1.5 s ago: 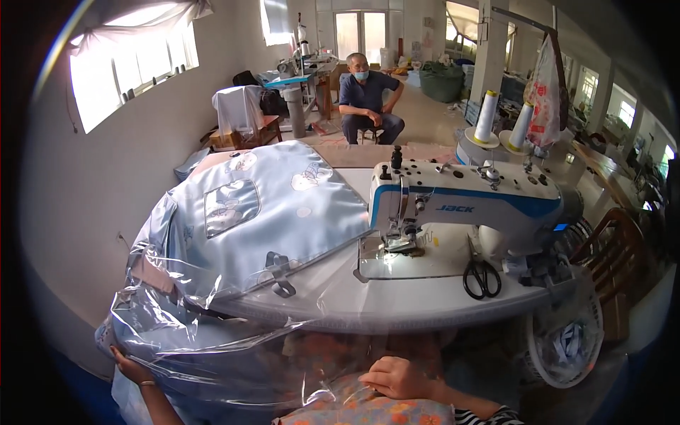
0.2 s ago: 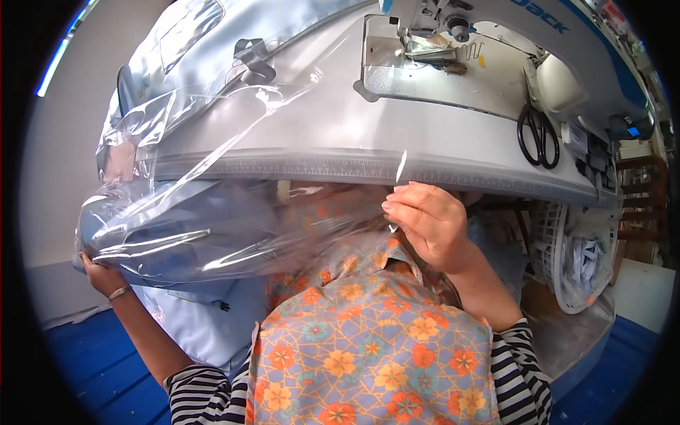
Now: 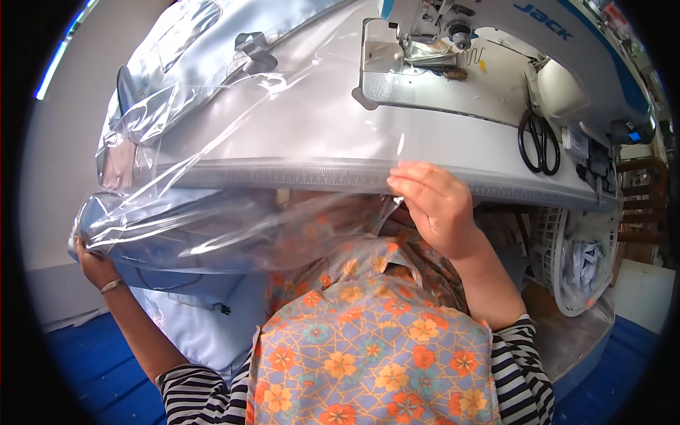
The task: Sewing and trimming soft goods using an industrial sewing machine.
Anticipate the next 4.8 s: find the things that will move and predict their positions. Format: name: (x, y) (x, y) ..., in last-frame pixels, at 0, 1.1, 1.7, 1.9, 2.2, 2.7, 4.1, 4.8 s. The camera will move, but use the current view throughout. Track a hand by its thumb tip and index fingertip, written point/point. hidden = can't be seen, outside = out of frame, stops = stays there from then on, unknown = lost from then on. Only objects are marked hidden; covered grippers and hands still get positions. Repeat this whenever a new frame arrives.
light blue cover with clear plastic window and gray trim: (223, 149) (191, 121) (235, 129) (220, 132) (195, 133) (193, 139) (204, 99) (187, 113)
left hand: (82, 236)/(81, 228) (104, 171)/(101, 162) (113, 195)/(103, 186) (107, 197)/(107, 186) (95, 187)/(99, 174) (61, 157)/(68, 150) (96, 96)/(105, 95) (337, 171)/(355, 124)
right hand: (406, 191)/(399, 182) (437, 103)/(420, 90) (447, 183)/(439, 183) (430, 232)/(431, 217) (352, 206)/(350, 193) (344, 275)/(345, 278) (368, 208)/(367, 187) (343, 262)/(331, 243)

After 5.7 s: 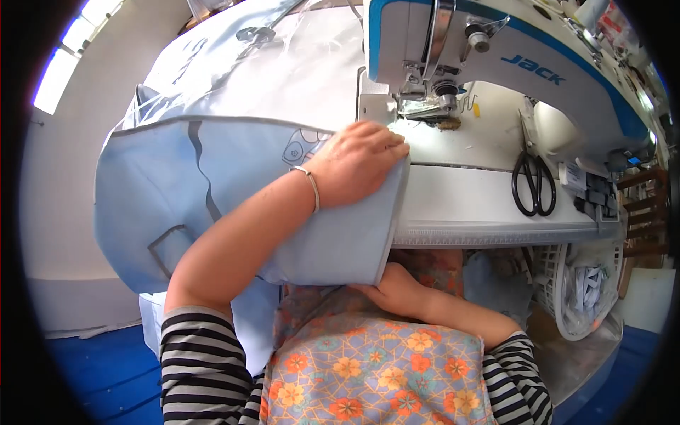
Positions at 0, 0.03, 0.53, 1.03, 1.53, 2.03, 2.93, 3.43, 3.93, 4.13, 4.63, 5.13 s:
light blue cover with clear plastic window and gray trim: (223, 149) (224, 150) (226, 141) (227, 138) (230, 134) (226, 145) (239, 136) (219, 161) (219, 160) (221, 160) (215, 162) (200, 151)
black scissors: (531, 172) (531, 172) (531, 172) (531, 172) (535, 172) (537, 172) (403, 147) (458, 235) (442, 202) (438, 201) (443, 196) (389, 186)
left hand: (384, 167)/(404, 151) (383, 164)/(402, 147) (393, 147)/(398, 123) (400, 149)/(395, 120) (391, 153)/(390, 117) (380, 122)/(390, 111) (375, 122)/(382, 112) (373, 185)/(375, 180) (369, 172)/(378, 166) (370, 171)/(380, 166) (361, 192)/(371, 163) (327, 164)/(334, 153)
right hand: (351, 292)/(343, 274) (352, 291)/(344, 274) (351, 254)/(336, 247) (459, 112)/(455, 107) (472, 111)/(471, 103) (546, 200)/(554, 167) (418, 127)/(392, 143) (451, 246)/(455, 213) (458, 220)/(445, 181) (455, 220)/(440, 182) (456, 219)/(451, 187) (399, 205)/(389, 165)

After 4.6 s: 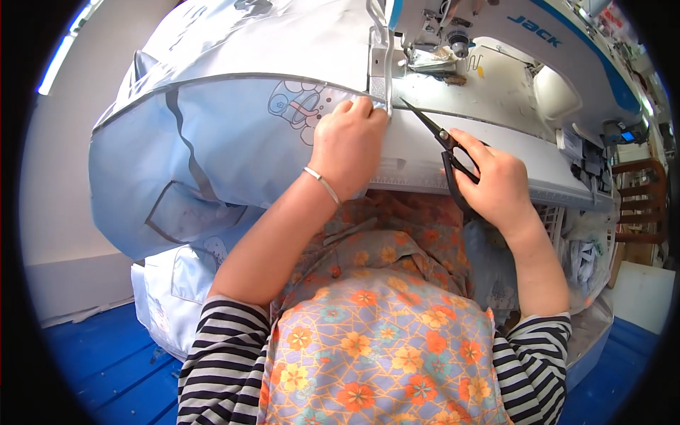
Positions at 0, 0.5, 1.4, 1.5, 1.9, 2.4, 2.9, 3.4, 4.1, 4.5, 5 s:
light blue cover with clear plastic window and gray trim: (218, 112) (203, 100) (213, 109) (216, 100) (210, 106) (219, 117) (207, 125) (162, 24) outside stops
black scissors: (448, 145) (398, 127) (541, 144) (547, 149) stops
left hand: (367, 138)/(378, 111) (338, 104)/(345, 96) (141, 171)/(95, 173) (119, 189)/(84, 198) (121, 220)/(103, 202) (150, 205)/(117, 190) (134, 202)/(127, 193) unknown
right hand: (461, 169)/(456, 136) (407, 150)/(401, 104) (542, 154)/(550, 133) (489, 170)/(494, 146) (385, 151)/(391, 108) (393, 166)/(383, 136) (366, 196)/(343, 173) (215, 149)/(196, 143) (365, 125)/(355, 107) (452, 261)/(460, 260) (453, 273)/(458, 269)

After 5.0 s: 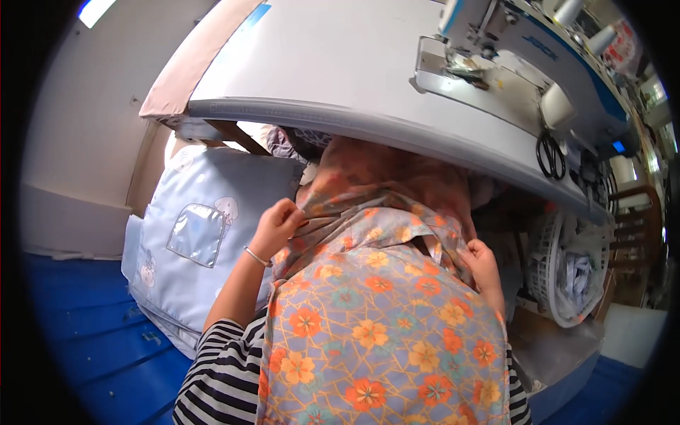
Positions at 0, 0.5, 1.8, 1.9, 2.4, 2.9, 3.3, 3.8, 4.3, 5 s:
light blue fabric panel with clear pocket: (207, 236) (207, 236) (205, 226) (206, 226) (204, 235) (174, 97) (286, 40) (343, 89) (321, 77) (310, 77)
clear plastic sheet: hidden hidden hidden hidden hidden hidden hidden (562, 340) (554, 354) (545, 354)
left hand: (301, 212)/(298, 215) (297, 216)/(281, 203) (284, 194)/(280, 185) (286, 196)/(281, 189) (207, 210)/(212, 214) outside (408, 57)/(406, 40) (387, 58)/(391, 45) (376, 49)/(383, 41) (375, 44)/(381, 37)
right hand: (462, 256)/(467, 253) (472, 151)/(468, 137) (457, 135)/(448, 119) (458, 137)/(449, 120) (459, 135)/(450, 120) (363, 174)/(360, 145) (375, 151)/(370, 148) (500, 268)/(504, 265) (508, 368)/(511, 365) (478, 367)/(483, 365)

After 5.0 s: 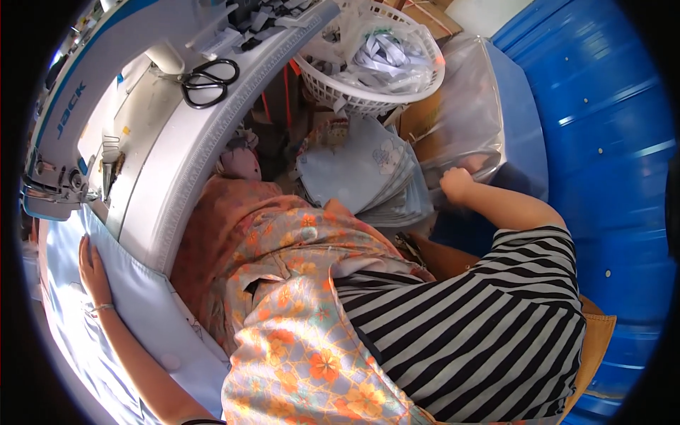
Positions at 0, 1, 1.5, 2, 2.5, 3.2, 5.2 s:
light blue fabric panel with clear pocket: (117, 335) (121, 332) (124, 330) (125, 330) (128, 328) (131, 323) (128, 412)
clear plastic sheet: (462, 122) (459, 124) (457, 126) (456, 126) (453, 124) (456, 137) (148, 385)
right hand: (447, 194)/(447, 187) (434, 163)/(434, 161) (434, 175)/(434, 162) (427, 148)/(427, 145) (421, 148)/(428, 145) (442, 122)/(443, 124) (94, 365)/(69, 348)

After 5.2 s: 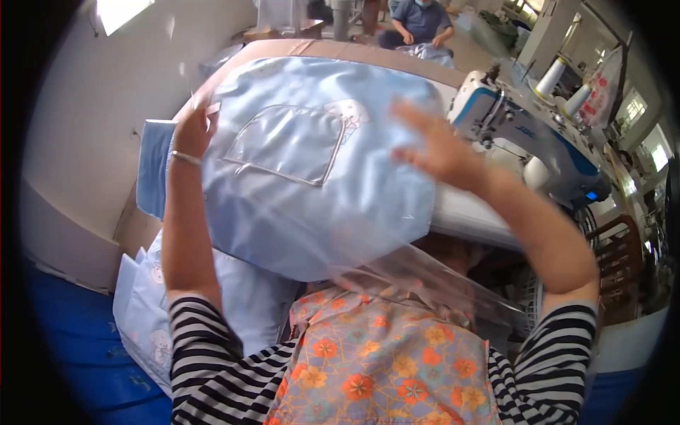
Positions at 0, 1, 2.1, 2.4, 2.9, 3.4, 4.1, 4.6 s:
light blue fabric panel with clear pocket: (303, 159) (318, 151) (306, 180) (306, 210) (307, 203) (317, 199) stops
clear plastic sheet: (356, 207) (346, 174) (356, 197) (359, 235) (361, 232) (369, 228) stops
left hand: (212, 112)/(215, 100) (344, 129)/(339, 119) (398, 123)/(388, 118) (390, 114)/(390, 118) (427, 145)/(424, 142) (432, 148)/(428, 146) (427, 145)/(425, 144) (432, 165)/(438, 152)
right hand: (391, 149)/(385, 111) (412, 168)/(408, 162) (428, 153)/(426, 140) (419, 164)/(418, 148) (442, 192)/(440, 180) (432, 201)/(432, 194) (427, 208)/(427, 198) (440, 217)/(435, 202)

